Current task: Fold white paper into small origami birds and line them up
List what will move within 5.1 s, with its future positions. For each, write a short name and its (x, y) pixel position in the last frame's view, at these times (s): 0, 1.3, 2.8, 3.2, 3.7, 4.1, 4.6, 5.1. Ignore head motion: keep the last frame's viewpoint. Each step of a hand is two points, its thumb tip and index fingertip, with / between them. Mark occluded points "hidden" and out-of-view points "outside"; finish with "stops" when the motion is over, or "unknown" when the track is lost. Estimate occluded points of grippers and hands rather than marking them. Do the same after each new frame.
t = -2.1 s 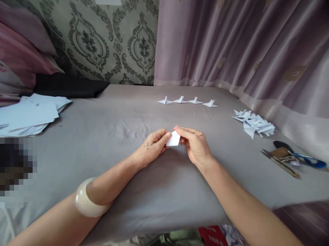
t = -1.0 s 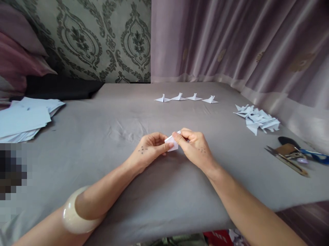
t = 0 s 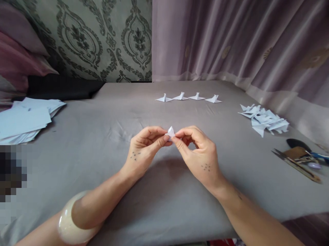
folded white origami paper: (171, 133) (171, 133) (172, 141) (173, 141) stops
left hand: (170, 138)/(165, 134) (170, 140)/(167, 137) (172, 143)/(170, 142) (173, 145)/(171, 144) (175, 144)/(172, 142) (175, 144)/(172, 143) (174, 143)/(172, 144) (176, 146)/(173, 147)
right hand: (176, 138)/(177, 140) (176, 138)/(175, 140) (177, 143)/(176, 146) (179, 142)/(175, 142) (181, 143)/(178, 144) (179, 143)/(176, 144) (180, 142)/(175, 146) (180, 145)/(180, 149)

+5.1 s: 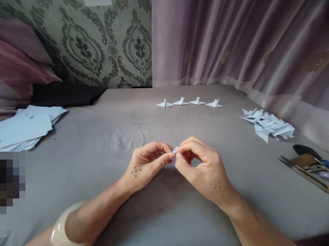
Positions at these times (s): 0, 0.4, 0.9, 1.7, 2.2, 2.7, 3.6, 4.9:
folded white origami paper: (175, 152) (173, 149) (172, 148) (173, 149) (168, 144) (164, 136) (168, 135) (168, 135)
left hand: (175, 156)/(173, 157) (174, 155)/(171, 155) (173, 155)/(169, 153) (171, 155)/(165, 146) (168, 143)/(168, 153) (147, 128)/(149, 131) (165, 135)/(166, 134) (163, 135)/(164, 138)
right hand: (180, 155)/(179, 160) (178, 153)/(172, 155) (177, 154)/(171, 154) (173, 153)/(171, 148) (172, 132)/(170, 141) (168, 136)/(167, 135) (174, 136)/(171, 133) (173, 134)/(170, 136)

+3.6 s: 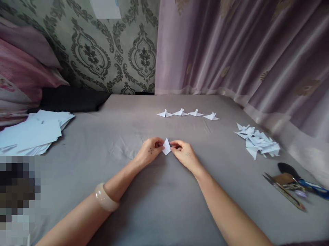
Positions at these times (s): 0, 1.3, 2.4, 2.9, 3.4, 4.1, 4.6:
left hand: (163, 148)/(164, 146) (162, 148)/(163, 150) (161, 150)/(162, 154) (163, 150)/(160, 154) (163, 153)/(162, 148) (165, 147)/(164, 147) (161, 151)/(160, 155)
right hand: (171, 148)/(169, 145) (171, 147)/(168, 148) (172, 151)/(168, 154) (170, 151)/(171, 158) (169, 155)/(169, 148) (172, 149)/(170, 150) (175, 152)/(169, 156)

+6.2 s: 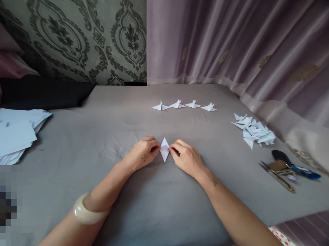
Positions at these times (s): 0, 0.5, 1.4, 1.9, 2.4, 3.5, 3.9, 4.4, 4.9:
folded white origami paper: (164, 149) (165, 150) (164, 149) (165, 148) (165, 149) (171, 138) (170, 141) (170, 140) (174, 145)
left hand: (158, 148)/(159, 152) (158, 147)/(158, 150) (151, 144)/(156, 144) (156, 159)/(162, 155) (159, 152)/(161, 156) (171, 148)/(169, 140) (170, 146)/(168, 144) (171, 145)/(170, 142) (172, 151)/(172, 142)
right hand: (171, 149)/(170, 151) (170, 147)/(170, 150) (170, 150)/(162, 148) (173, 154)/(163, 148) (177, 154)/(168, 152) (178, 144)/(181, 137) (181, 146)/(180, 143) (176, 149)/(177, 147) (179, 144)/(174, 145)

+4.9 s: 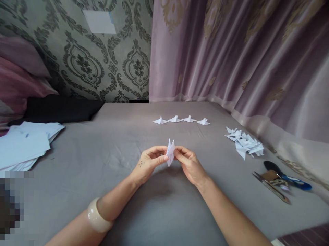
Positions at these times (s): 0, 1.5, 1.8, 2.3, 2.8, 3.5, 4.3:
folded white origami paper: (171, 152) (169, 154) (168, 153) (168, 156) (168, 155) (169, 159) (168, 155)
left hand: (169, 157)/(169, 150) (170, 155)/(168, 156) (169, 155)/(166, 156) (169, 154)/(168, 153) (168, 154)/(168, 155) (171, 156)/(171, 159) (172, 158)/(169, 163)
right hand: (175, 151)/(171, 152) (171, 154)/(170, 157) (169, 158)/(168, 157) (168, 156)/(167, 155) stops

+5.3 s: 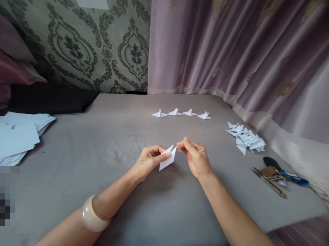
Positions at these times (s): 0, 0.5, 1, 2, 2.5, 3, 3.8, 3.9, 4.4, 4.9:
folded white origami paper: (168, 158) (169, 157) (167, 156) (161, 154) stops
left hand: (172, 153)/(168, 159) (172, 153)/(171, 157) (168, 152)/(163, 157) (156, 158)/(159, 155) (157, 155)/(158, 156) (157, 152)/(156, 155) (157, 151)/(155, 154) (157, 151)/(155, 154) (157, 151)/(159, 151) (152, 158)/(161, 155)
right hand: (182, 141)/(176, 146) (172, 146)/(171, 153) (167, 151)/(168, 156) (169, 154)/(163, 152) (167, 155)/(163, 155) (170, 152)/(164, 153) (165, 149)/(166, 153) (165, 150)/(166, 153) (165, 150)/(165, 151) (173, 157)/(162, 154)

